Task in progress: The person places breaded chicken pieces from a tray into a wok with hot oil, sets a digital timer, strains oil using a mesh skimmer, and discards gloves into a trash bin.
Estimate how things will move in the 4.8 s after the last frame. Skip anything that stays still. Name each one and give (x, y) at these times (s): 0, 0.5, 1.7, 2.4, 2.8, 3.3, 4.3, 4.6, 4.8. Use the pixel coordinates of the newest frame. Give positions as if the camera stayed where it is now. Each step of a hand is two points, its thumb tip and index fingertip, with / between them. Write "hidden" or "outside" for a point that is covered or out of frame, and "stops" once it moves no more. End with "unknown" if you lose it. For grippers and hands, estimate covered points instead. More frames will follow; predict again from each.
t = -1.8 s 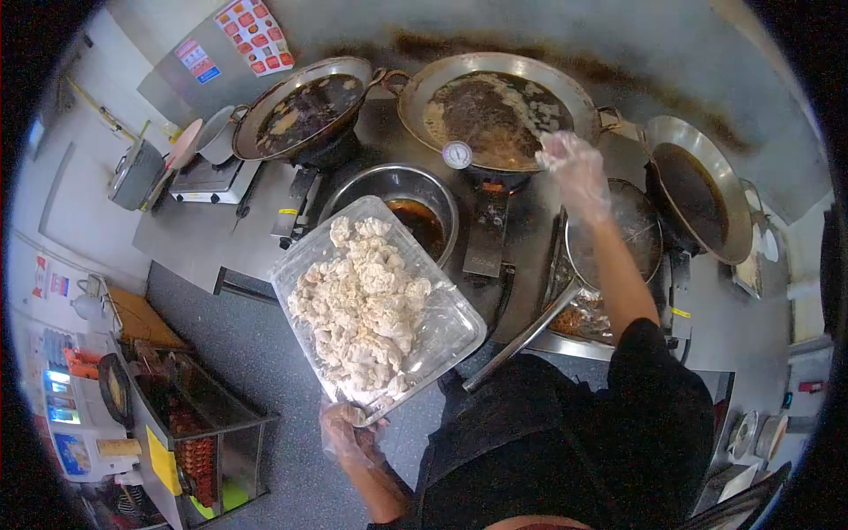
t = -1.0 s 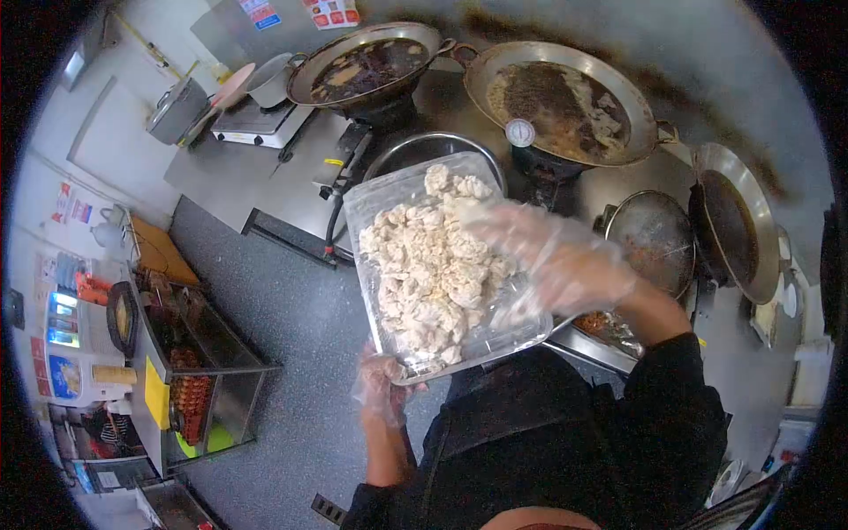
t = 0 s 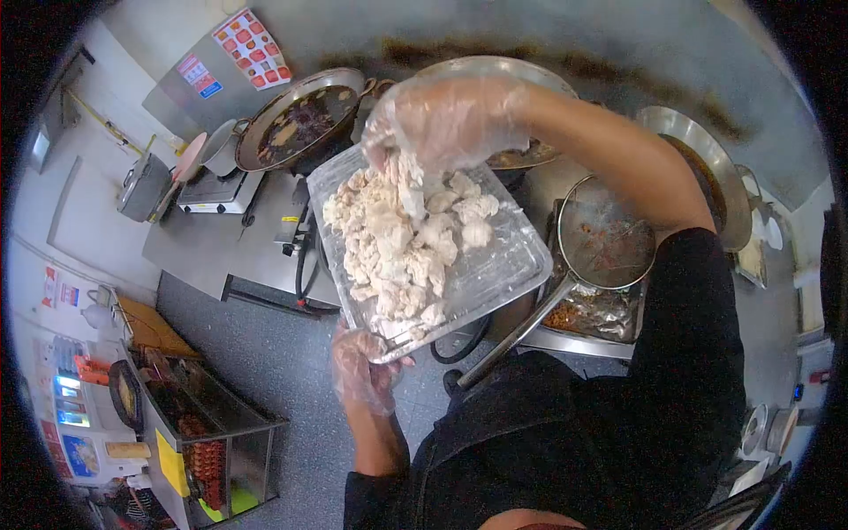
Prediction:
rectangular metal tray: (427, 246) (427, 243) (415, 225) (415, 224) (416, 228) (415, 228) (416, 229) (415, 232) (416, 236)
handful of breaded chicken: (398, 166) (388, 102) (536, 129) (555, 85) hidden hidden hidden hidden hidden
left hand: (362, 340)/(365, 306) (366, 343)/(373, 342) (388, 339)/(377, 312) (358, 337)/(365, 318) (355, 335)/(365, 319) (344, 325)/(348, 311) (335, 320)/(359, 309) stops
right hand: (419, 176)/(403, 163) (409, 101)/(389, 89) (533, 130)/(535, 124) (550, 81)/(539, 67) (480, 224)/(454, 204) (420, 185)/(391, 156) (426, 234)/(386, 200) stops

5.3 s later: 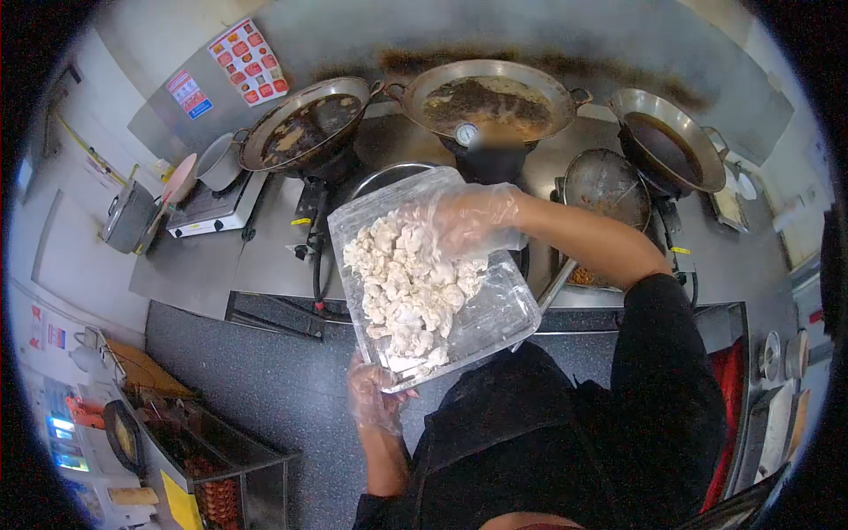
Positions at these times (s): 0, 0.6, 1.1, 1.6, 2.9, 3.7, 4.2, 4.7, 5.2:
handful of breaded chicken: (421, 228) (425, 241) (421, 200) (415, 204) (517, 139) (549, 137) (550, 146) stops
left hand: (377, 371)/(383, 348) (370, 368)/(383, 348) (380, 373)/(390, 353) (393, 380)/(388, 344) (423, 382)/(406, 355) (410, 374)/(408, 360) (409, 380)/(409, 359) (405, 374)/(405, 359) (395, 376)/(393, 353)
right hand: (441, 252)/(408, 226) (454, 263)/(412, 238) (442, 220)/(403, 197) (429, 221)/(395, 206) (513, 140)/(500, 135) (550, 128)/(543, 128) (556, 103)/(556, 103) (497, 261)/(464, 201) (449, 225)/(418, 215)

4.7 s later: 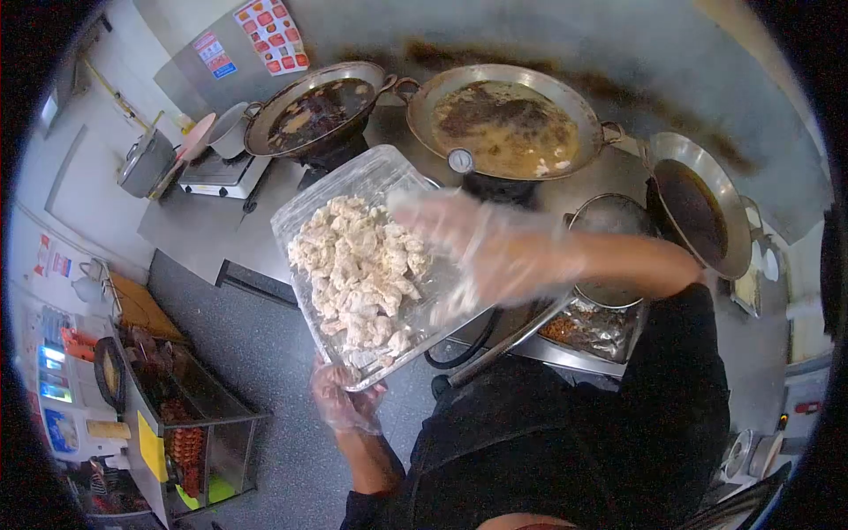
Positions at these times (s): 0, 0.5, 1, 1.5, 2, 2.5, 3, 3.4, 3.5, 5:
rectangular metal tray: (386, 265) (382, 265) (376, 272) (379, 271) (376, 277) (380, 282) (391, 275) (376, 247) (365, 251) (310, 292)
handful of breaded chicken: hidden hidden hidden hidden (375, 225) (343, 174) (387, 109) (467, 92) (457, 99) hidden
left hand: (335, 364)/(344, 349) (327, 363)/(337, 341) (326, 361)/(335, 328) (320, 359)/(334, 326) (321, 366)/(334, 330) (321, 363)/(336, 328) (323, 365)/(336, 331) (323, 371)/(335, 346) (318, 376)/(329, 350) (286, 371)/(292, 340)
right hand: (442, 270)/(416, 202) (408, 224)/(376, 209) (337, 243)/(341, 218) (364, 253)/(358, 214) (396, 246)/(384, 226) (371, 185)/(353, 174) (409, 118)/(392, 103) (467, 95)/(459, 97) (457, 103)/(451, 103) (296, 352)/(258, 321)

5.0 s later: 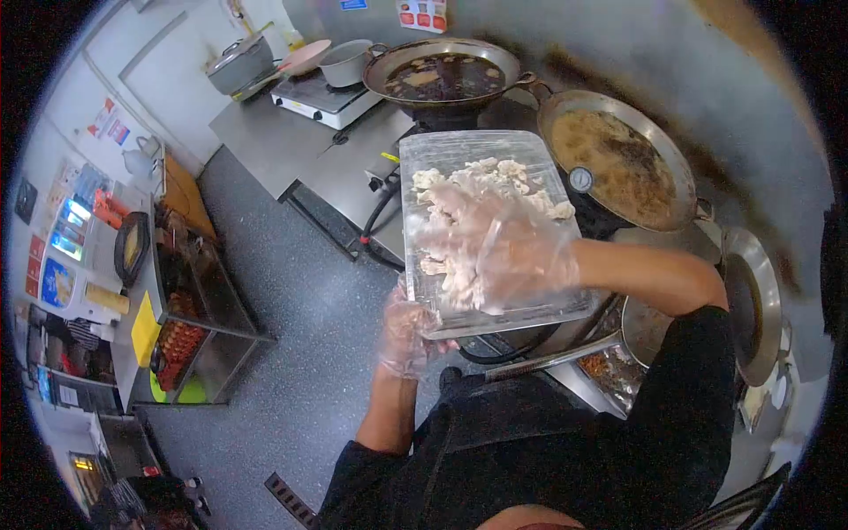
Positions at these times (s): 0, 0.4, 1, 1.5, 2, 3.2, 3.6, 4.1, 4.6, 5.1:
rectangular metal tray: (493, 233) (527, 232) (577, 217) (592, 212) (548, 218) (579, 216) (600, 225) (610, 228) (606, 233) (606, 235)
handful of breaded chicken: (461, 258) (508, 197) (582, 106) (666, 96) (682, 186) hidden hidden hidden hidden hidden
handful of breaded chicken: hidden hidden (598, 177) (598, 177) (598, 177) (598, 177) (607, 184) (614, 199) (613, 214) (643, 201)
left hand: (428, 310)/(436, 278) (457, 298)/(471, 271) (510, 275)/(516, 245) (528, 281)/(520, 250) (486, 299)/(480, 283) (510, 294)/(496, 264) (526, 288)/(527, 259) (531, 284)/(540, 252) (533, 293)/(543, 269) (533, 287)/(533, 261)
right hand: (463, 292)/(431, 239) (512, 208)/(487, 182) (585, 123)/(567, 94) (665, 93)/(654, 78) (681, 187)/(679, 174) (659, 166)/(644, 142) (628, 163)/(619, 154) (586, 181)/(581, 171) (602, 221)/(587, 181) (636, 208)/(617, 187)

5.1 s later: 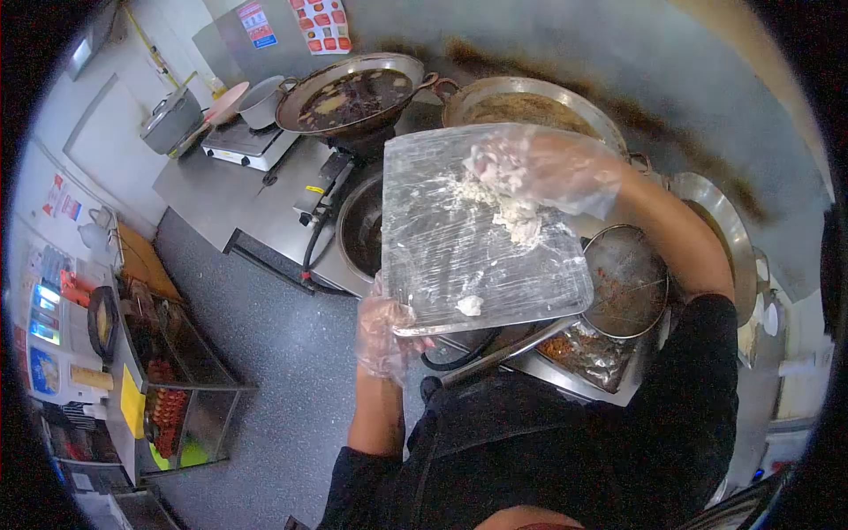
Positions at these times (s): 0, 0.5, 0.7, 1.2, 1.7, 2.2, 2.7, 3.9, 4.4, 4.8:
rectangular metal tray: (481, 231) (476, 231) (478, 223) (445, 216) (420, 222) (402, 227) (418, 224) (374, 313) outside outside
handful of breaded chicken: (501, 188) (495, 215) (492, 182) (564, 113) (563, 169) (560, 167) (553, 164) hidden hidden hidden
small breaded chicken piece: (469, 306) (469, 306) (469, 306) (469, 306) (469, 306) (469, 306) (390, 297) (539, 506) hidden outside
left hand: (406, 302)/(414, 274) (387, 304)/(409, 285) (411, 300)/(414, 268) (360, 308)/(375, 307) (339, 320)/(351, 323) (333, 311)/(338, 283) (347, 319)/(351, 284) (257, 367)/(273, 332) outside (350, 469)/(422, 462)
right hand: (504, 195)/(482, 178) (516, 230)/(486, 214) (504, 198)/(482, 179) (553, 121)/(542, 110) (562, 160)/(559, 160) (499, 161)/(488, 146) (423, 317)/(400, 309) outside/(525, 515) unknown

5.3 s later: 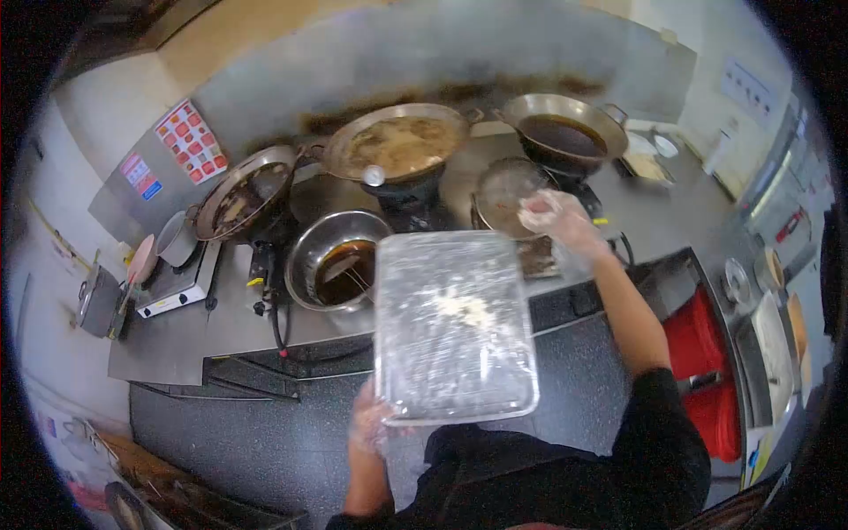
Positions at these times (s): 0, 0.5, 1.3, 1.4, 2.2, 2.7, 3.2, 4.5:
rectangular metal tray: (453, 327) (323, 310) hidden hidden (780, 459) (779, 451) (775, 449) hidden
small breaded chicken piece: (533, 208) (447, 109) hidden hidden hidden hidden hidden hidden
large metal tub of white flour: (772, 381) (772, 381) (772, 381) (772, 381) (772, 381) (746, 386) (754, 390) (785, 397)
left hand: (394, 406)/(393, 374) (295, 403)/(286, 383) outside unknown
right hand: (526, 218)/(529, 213) (449, 120)/(447, 116) unknown

